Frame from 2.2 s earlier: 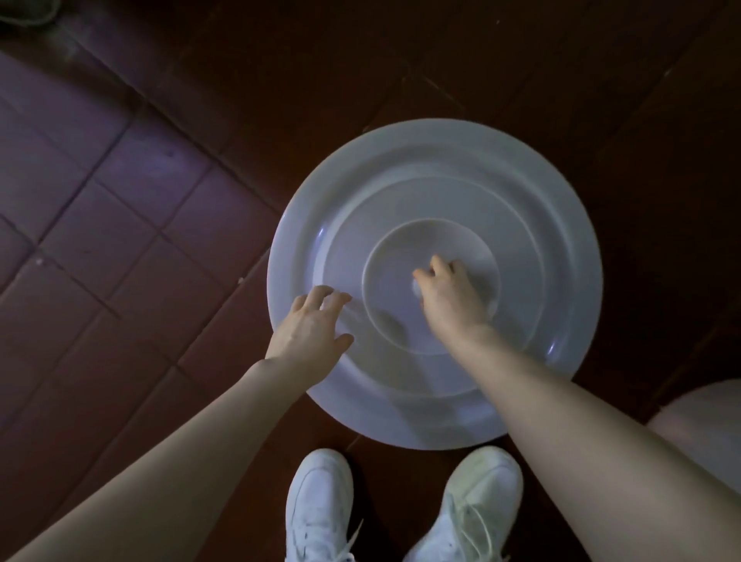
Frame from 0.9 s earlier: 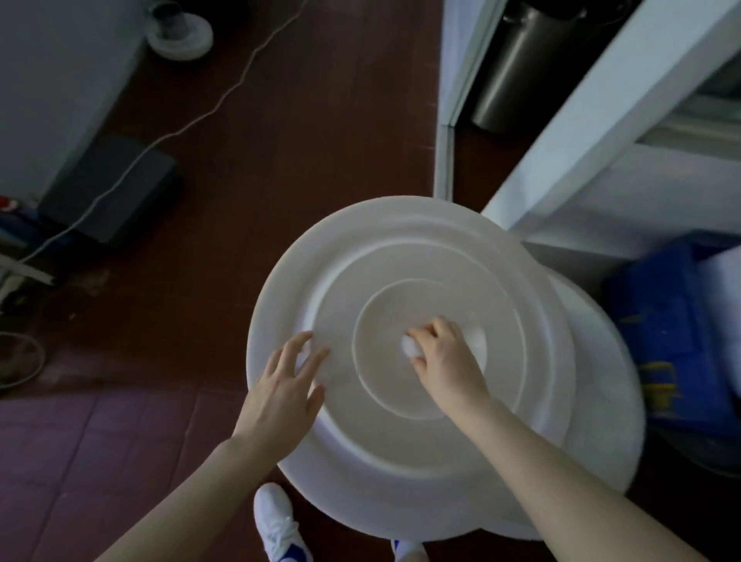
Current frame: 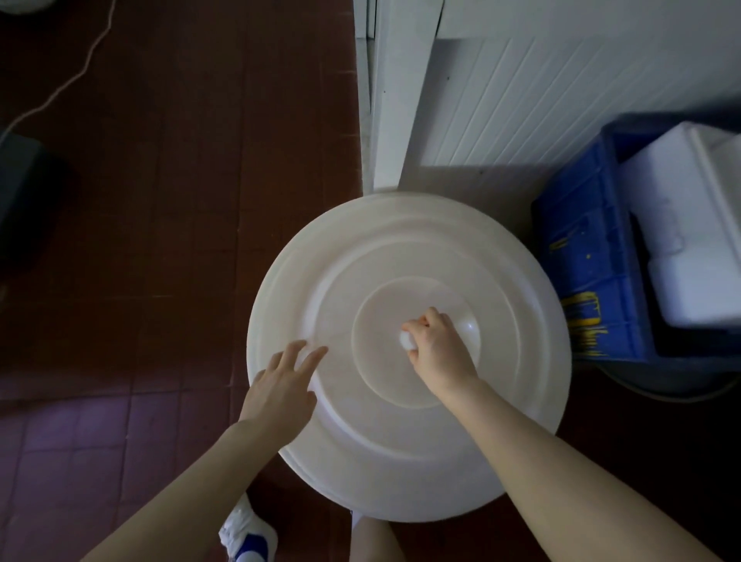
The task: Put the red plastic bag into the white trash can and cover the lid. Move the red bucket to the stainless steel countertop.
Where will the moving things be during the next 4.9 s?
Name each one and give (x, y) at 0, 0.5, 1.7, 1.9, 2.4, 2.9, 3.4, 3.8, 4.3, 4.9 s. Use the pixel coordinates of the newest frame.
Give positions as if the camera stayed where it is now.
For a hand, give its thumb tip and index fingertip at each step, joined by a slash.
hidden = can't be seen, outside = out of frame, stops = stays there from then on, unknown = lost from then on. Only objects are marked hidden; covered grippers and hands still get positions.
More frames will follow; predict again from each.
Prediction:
round white plastic lid: (410, 352) (407, 367) stops
left hand: (311, 387)/(322, 340) (233, 388)/(240, 340) unknown
right hand: (414, 346)/(405, 330) (369, 337)/(370, 310) unknown

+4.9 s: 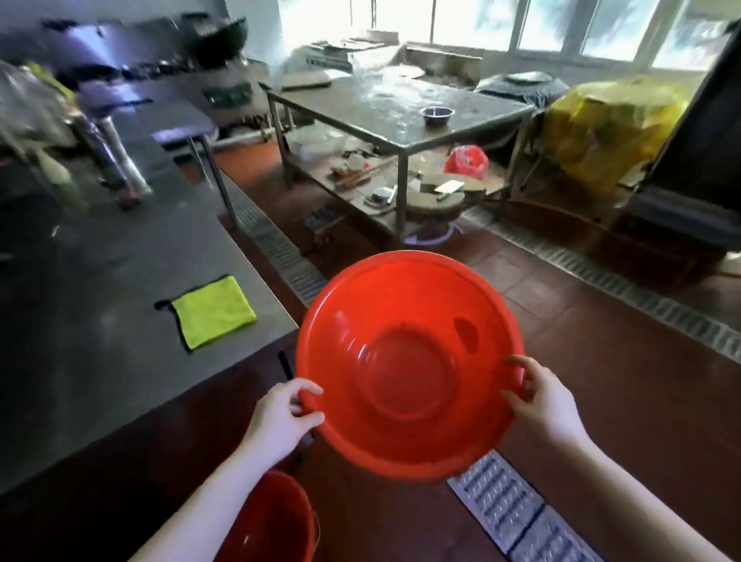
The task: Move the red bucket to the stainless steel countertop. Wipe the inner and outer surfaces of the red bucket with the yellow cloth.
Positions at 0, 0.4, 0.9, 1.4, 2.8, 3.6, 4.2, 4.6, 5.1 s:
red plastic bucket: (410, 363) (327, 219) (177, 160) (85, 192) (90, 191) (90, 191) (68, 184) (44, 188) (53, 196)
yellow cloth with black trim: (212, 312) (212, 312) (212, 312) (212, 312) (228, 266) (119, 158) (101, 170) (73, 181) (49, 182)
left hand: (321, 422)/(324, 398) (261, 276)/(254, 255) (126, 200)/(112, 178) (45, 207)/(30, 199) (220, 252)/(210, 248) (116, 137)/(102, 127) (69, 168)/(87, 174) (79, 169)/(89, 182) (54, 177)/(86, 182)
right hand: (501, 398)/(503, 364) (405, 210)/(400, 186) (241, 138)/(234, 122) (115, 145)/(101, 140) (231, 230)/(201, 229) (95, 112)/(84, 110) (86, 146)/(96, 161) (59, 153)/(80, 165) (43, 153)/(52, 165)

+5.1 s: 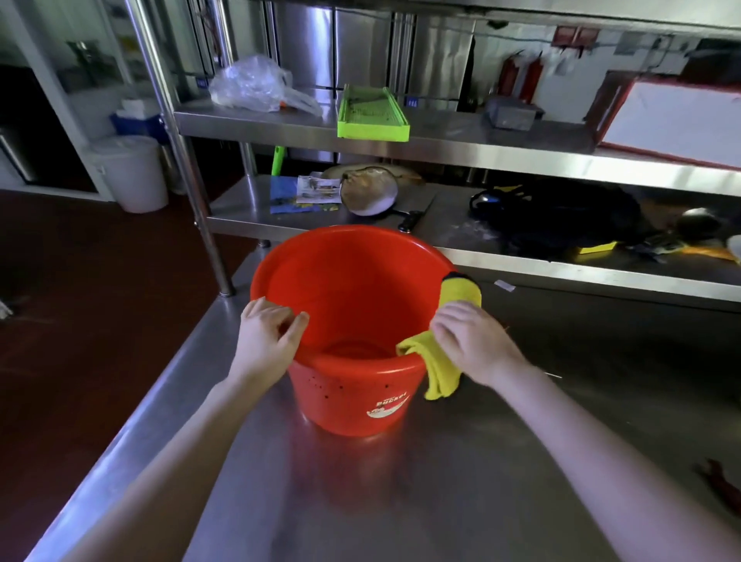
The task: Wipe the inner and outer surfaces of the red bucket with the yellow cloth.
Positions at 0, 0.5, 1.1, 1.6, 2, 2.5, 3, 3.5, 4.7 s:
red plastic bucket: (357, 328) (354, 322) (342, 315) (342, 328) (348, 325) (336, 330) (317, 320) (327, 321) (339, 322)
yellow cloth with black trim: (446, 338) (378, 368) (384, 353) (439, 324) (375, 369) (410, 348) (355, 360) (381, 352) (404, 354)
left hand: (302, 312)/(277, 342) (290, 320)/(272, 344) (312, 332)/(306, 361) (288, 328)/(267, 349) (275, 325)/(255, 342) (259, 314)/(244, 331) (283, 330)/(271, 357) (273, 329)/(260, 348) (293, 326)/(273, 359)
right hand: (434, 320)/(438, 335) (332, 344)/(346, 367) (355, 335)/(359, 359) (436, 309)/(435, 319) (324, 350)/(334, 374) (400, 326)/(404, 351) (329, 343)/(340, 365) (354, 334)/(358, 358) (384, 341)/(391, 359)

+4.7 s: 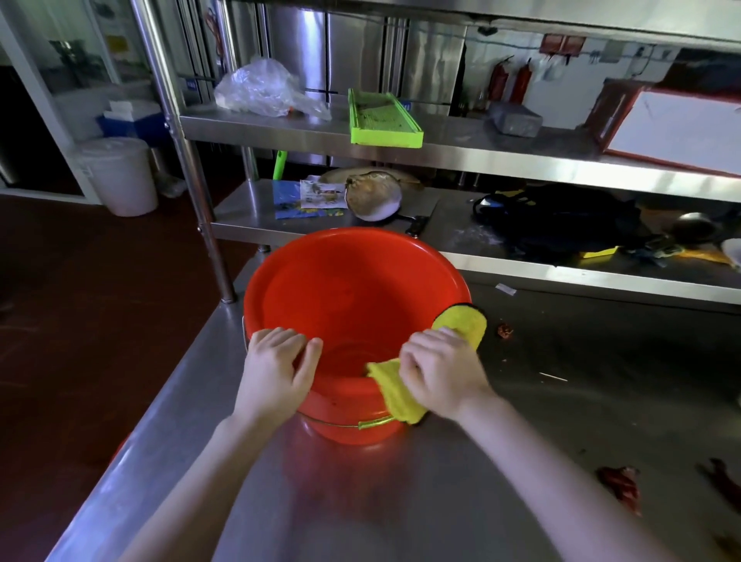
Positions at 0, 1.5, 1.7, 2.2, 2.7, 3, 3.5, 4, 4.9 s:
red plastic bucket: (357, 330) (333, 337) (332, 341) (329, 335) (344, 335) (336, 332) (294, 346) (291, 337) (283, 312)
yellow cloth with black trim: (426, 363) (410, 366) (424, 349) (400, 359) (379, 379) (365, 396) (355, 426) (338, 413) (305, 397)
left hand: (316, 336)/(296, 370) (266, 334)/(246, 369) (267, 314)/(247, 348) (289, 347)/(271, 383) (282, 336)/(273, 367) (248, 327)/(215, 281) (194, 407)/(167, 351) (221, 399)/(171, 371) (225, 400)/(165, 385)
right hand: (407, 350)/(414, 368) (384, 354)/(403, 374) (414, 330)/(419, 351) (378, 345)/(390, 366) (330, 360)/(343, 382) (289, 432)/(312, 409) (332, 468)/(338, 454) (314, 456)/(322, 437) (271, 415)/(279, 388)

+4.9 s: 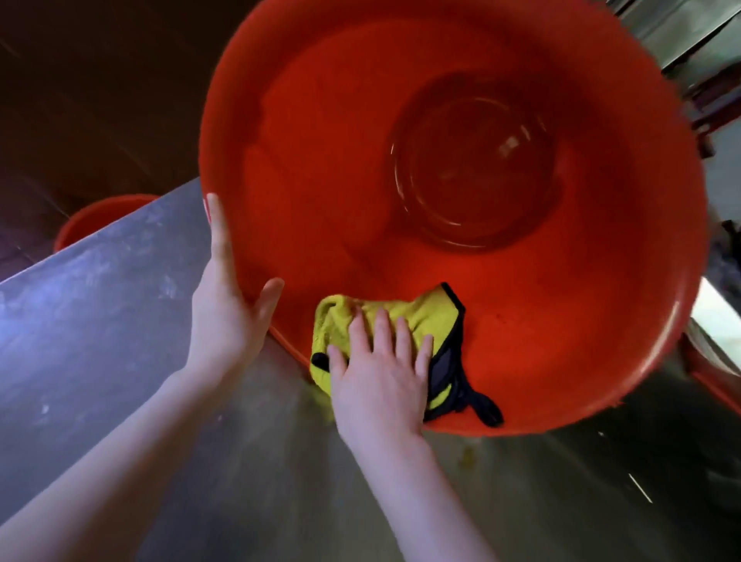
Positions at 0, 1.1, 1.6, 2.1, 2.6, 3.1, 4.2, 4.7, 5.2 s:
red plastic bucket: (454, 209) (457, 235) (456, 205) (466, 224) (479, 244) (485, 239) (482, 231) (488, 236) (498, 251)
yellow cloth with black trim: (391, 350) (339, 335) (397, 280) (406, 278) (430, 291) (394, 319) (433, 278) (396, 319) (433, 284)
left hand: (277, 275)/(206, 195) (281, 282)/(209, 199) (282, 282)/(210, 200) (269, 273)/(225, 200) (268, 241)/(291, 200) (295, 292)/(294, 243) (310, 312)/(302, 274) (307, 311)/(305, 270) (292, 234)/(324, 174)
right hand: (332, 342)/(356, 306) (286, 314)/(318, 298) (360, 252)/(386, 239) (387, 241)/(409, 237) (408, 259)/(429, 252) (354, 295)/(378, 278) (403, 248)/(421, 239) (367, 288)/(390, 267) (414, 258)/(427, 249)

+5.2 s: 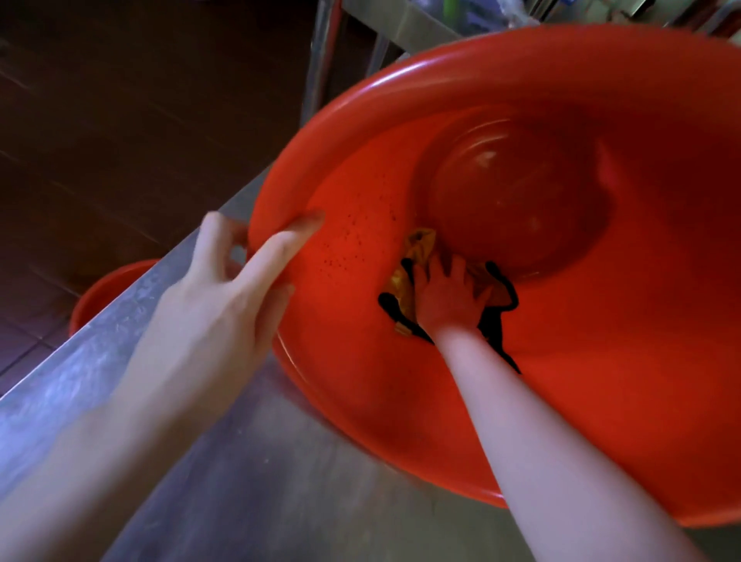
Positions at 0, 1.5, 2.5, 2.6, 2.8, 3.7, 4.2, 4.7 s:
red plastic bucket: (509, 255) (522, 266) (515, 264) (511, 264) (507, 264) (511, 264) (527, 264) (521, 272)
yellow cloth with black trim: (446, 292) (419, 336) (409, 363) (400, 372) (432, 316) (445, 287) (506, 314) (418, 368)
left hand: (282, 284)/(301, 215) (348, 394)/(337, 356) (328, 362)/(322, 341) (328, 363)/(323, 342) (330, 366)/(324, 347) (325, 347)/(325, 304) (344, 376)/(345, 351) (341, 382)/(342, 356)
right hand: (420, 270)/(432, 256) (387, 305)/(408, 282) (366, 337)/(383, 325) (357, 343)/(375, 328) (406, 283)/(425, 272) (420, 262)/(438, 251) (467, 294)/(484, 280) (379, 340)/(397, 319)

